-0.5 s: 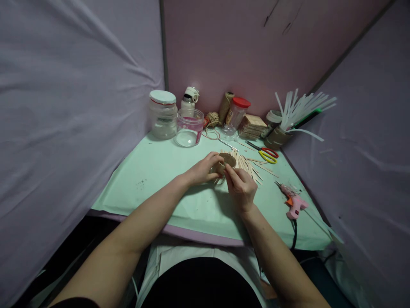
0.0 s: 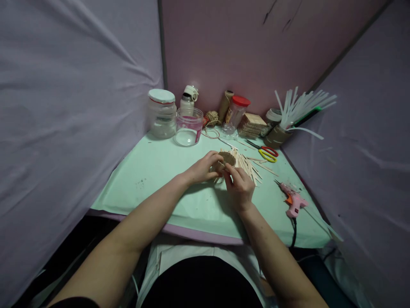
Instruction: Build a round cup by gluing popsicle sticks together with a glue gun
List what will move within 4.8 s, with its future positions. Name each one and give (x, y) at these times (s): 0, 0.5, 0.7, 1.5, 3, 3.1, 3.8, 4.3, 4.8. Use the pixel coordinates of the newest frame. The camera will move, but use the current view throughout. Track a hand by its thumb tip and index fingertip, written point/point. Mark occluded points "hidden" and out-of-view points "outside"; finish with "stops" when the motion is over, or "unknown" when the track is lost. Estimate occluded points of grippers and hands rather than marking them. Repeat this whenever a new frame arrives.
left hand: (220, 174)/(224, 163) (221, 174)/(224, 154) (222, 172)/(218, 145) (222, 162)/(212, 155) (225, 164)/(220, 156) (225, 164)/(220, 156) (227, 173)/(224, 160) (227, 172)/(224, 157) (222, 165)/(219, 153)
right hand: (226, 171)/(225, 164) (226, 177)/(226, 180) (223, 178)/(222, 181) (227, 176)/(222, 174) (228, 178)/(225, 172) (228, 178)/(225, 172) (229, 178)/(229, 165) (232, 178)/(235, 164) (222, 182)/(227, 164)

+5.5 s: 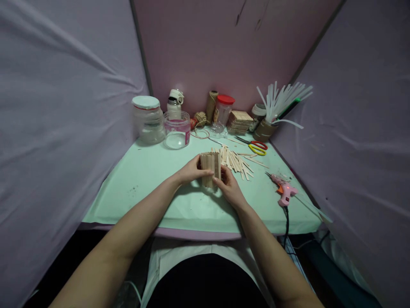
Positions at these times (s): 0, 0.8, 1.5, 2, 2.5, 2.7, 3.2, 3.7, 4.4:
pink glue gun: (284, 190) (284, 190) (284, 190) (284, 190) (284, 190) (284, 190) (284, 190) (284, 190) (291, 184)
wooden popsicle stick: hidden hidden hidden hidden hidden (247, 167) (202, 166) (200, 164) (196, 161)
left hand: (215, 173)/(213, 157) (212, 169)/(209, 155) (203, 177)/(209, 154) (188, 144)/(188, 139) (195, 155)/(195, 149) (197, 158)/(196, 153) (202, 164)/(202, 157) (202, 163)/(200, 158) (197, 159)/(196, 154)
right hand: (213, 177)/(215, 166) (210, 182)/(216, 163) (252, 169)/(252, 167) (244, 171)/(245, 173) (244, 171)/(243, 173) (247, 168)/(246, 170) (210, 178)/(209, 181) (220, 179)/(219, 178) (282, 190)/(283, 196)

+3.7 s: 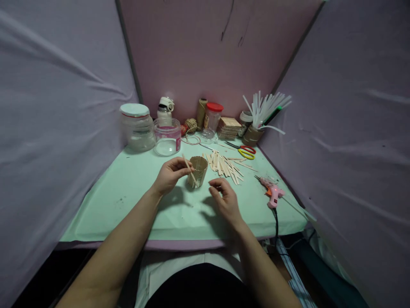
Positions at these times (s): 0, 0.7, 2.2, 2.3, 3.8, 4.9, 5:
pink glue gun: (274, 192) (278, 187) (225, 196) (225, 196) (223, 201) (232, 200) (248, 191)
wooden popsicle stick: (190, 171) (187, 169) (197, 186) (197, 186) (191, 178) (189, 174) (188, 173)
left hand: (193, 170)/(190, 165) (188, 167)/(186, 162) (198, 186)/(200, 182) (198, 187)/(200, 182) (193, 177)/(193, 173) (191, 172)/(189, 169) (190, 172)/(189, 169)
right hand: (211, 186)/(210, 185) (271, 193)/(273, 199) (219, 204)/(213, 196) (219, 204)/(213, 197) (218, 210)/(217, 216) (230, 207)/(225, 207) (244, 195)/(238, 198)

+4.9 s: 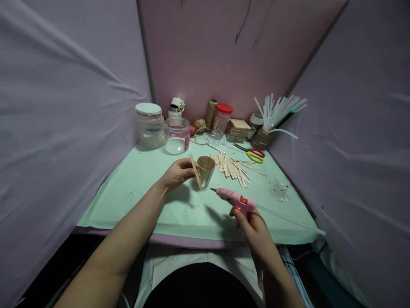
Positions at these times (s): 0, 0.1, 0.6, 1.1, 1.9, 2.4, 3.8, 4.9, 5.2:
pink glue gun: (238, 201) (255, 194) (279, 191) (276, 197) stops
wooden popsicle stick: (196, 173) (195, 172) (199, 175) (210, 191) (226, 180) (212, 183) (207, 182) stops
left hand: (198, 171)/(196, 168) (197, 171)/(196, 167) (202, 175)/(201, 171) (213, 193)/(212, 189) (201, 168)/(202, 175) (205, 171)/(208, 159) (203, 173)/(209, 166) stops
right hand: (235, 208)/(230, 208) (250, 197)/(243, 201) (276, 192)/(275, 200) (229, 180)/(229, 186) (233, 176)/(234, 183) (223, 176)/(221, 179) (209, 177)/(209, 179) stops

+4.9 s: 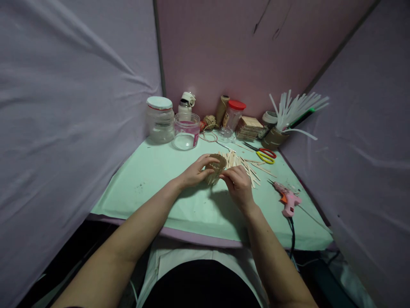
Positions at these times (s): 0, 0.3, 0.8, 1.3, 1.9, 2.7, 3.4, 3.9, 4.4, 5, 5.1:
round popsicle stick cup: (216, 168) (216, 168) (217, 168) (216, 168) (215, 168) (215, 168) (215, 168) (215, 167) (215, 166) (223, 172) (223, 172)
left hand: (213, 170)/(219, 163) (213, 170)/(220, 163) (213, 171)/(221, 162) (215, 176)/(221, 161) (215, 176)/(221, 161) (213, 182)/(214, 161) (214, 186)/(213, 159) (214, 181)/(213, 161) (214, 182)/(213, 162) (219, 187)/(221, 165) (220, 187)/(221, 165)
right hand: (221, 174)/(220, 177) (220, 173)/(219, 174) (224, 172)/(219, 167) (224, 172)/(217, 166) (228, 173)/(233, 159) (212, 181)/(217, 168) (219, 178)/(229, 158) (218, 177)/(215, 162) (217, 177)/(212, 163) (225, 173)/(226, 153) (224, 172)/(226, 154)

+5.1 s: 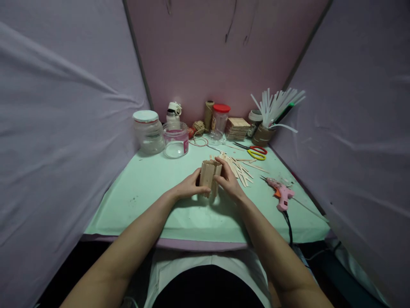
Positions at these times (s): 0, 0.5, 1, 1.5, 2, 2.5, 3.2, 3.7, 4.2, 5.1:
round popsicle stick cup: (210, 176) (210, 177) (210, 181) (208, 174) (206, 173) (203, 171) (204, 171) (205, 173) (206, 174) (203, 170)
wooden popsicle stick: hidden hidden hidden hidden hidden hidden (239, 164) (212, 171) (209, 173) (207, 176)
left hand: (211, 191)/(211, 169) (208, 180)/(213, 172) (211, 186)/(213, 172) (210, 188)/(207, 165) (208, 186)/(204, 163) (207, 182)/(201, 163) (206, 176)/(203, 163) (207, 176)/(207, 166) (208, 177)/(206, 170) (208, 186)/(202, 164)
right hand: (213, 175)/(214, 158) (215, 167)/(214, 163) (215, 167)/(214, 165) (208, 176)/(212, 157) (232, 165)/(233, 158) (243, 171)/(242, 175) (234, 161)/(238, 151) (213, 163)/(211, 153) (210, 166)/(207, 157) (207, 172)/(203, 165)

